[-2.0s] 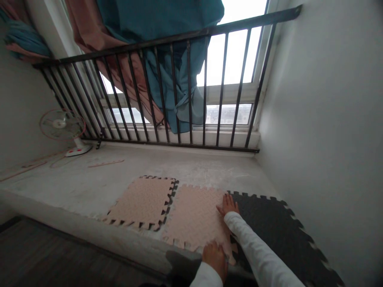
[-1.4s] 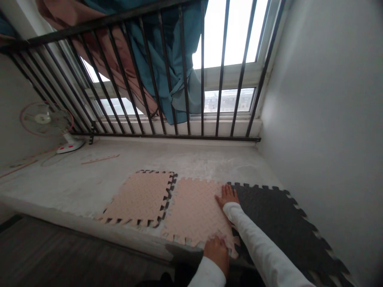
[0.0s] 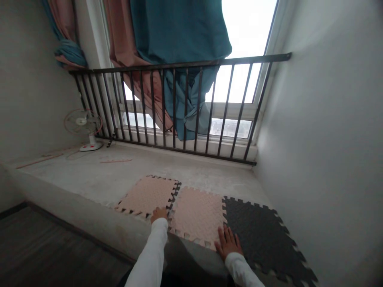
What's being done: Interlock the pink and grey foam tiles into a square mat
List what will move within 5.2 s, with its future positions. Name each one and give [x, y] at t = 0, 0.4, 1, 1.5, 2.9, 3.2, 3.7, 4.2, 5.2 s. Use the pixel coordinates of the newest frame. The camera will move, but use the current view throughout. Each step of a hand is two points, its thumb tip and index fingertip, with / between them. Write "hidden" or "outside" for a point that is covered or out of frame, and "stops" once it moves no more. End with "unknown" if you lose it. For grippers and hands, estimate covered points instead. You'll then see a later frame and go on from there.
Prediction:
left hand: [164, 213]/[165, 212] [161, 213]/[162, 212] [163, 216]/[163, 212] [166, 214]/[164, 213] [172, 213]/[169, 212] stops

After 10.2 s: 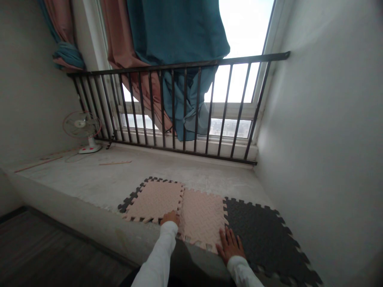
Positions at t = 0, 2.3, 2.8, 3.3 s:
pink foam tile: [158, 200] [237, 235] [247, 236] [258, 237]
left hand: [177, 217]/[175, 217] outside outside outside
right hand: [216, 243]/[219, 230] outside unknown

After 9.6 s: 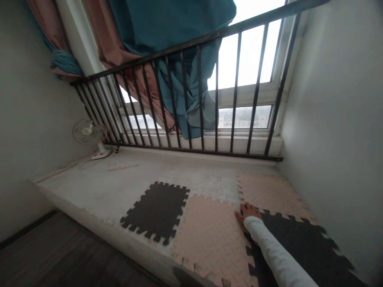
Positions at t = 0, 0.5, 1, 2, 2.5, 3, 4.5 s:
dark grey foam tile: [158, 209] [160, 207] [159, 208] [156, 211] [159, 210] [189, 206] [214, 189]

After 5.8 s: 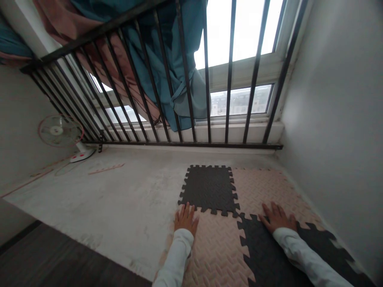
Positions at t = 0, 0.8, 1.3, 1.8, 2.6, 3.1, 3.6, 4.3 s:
left hand: [196, 217]/[194, 205] [196, 219]/[192, 206] [197, 218]/[195, 205] [197, 237]/[194, 220] [201, 258]/[194, 234] [201, 262]/[194, 236] outside outside/[202, 271]
right hand: [261, 213]/[264, 203] [220, 172]/[227, 165] [217, 194]/[223, 185] [216, 240]/[228, 221] [208, 218]/[216, 204] [202, 217]/[209, 202] outside/[239, 270] outside

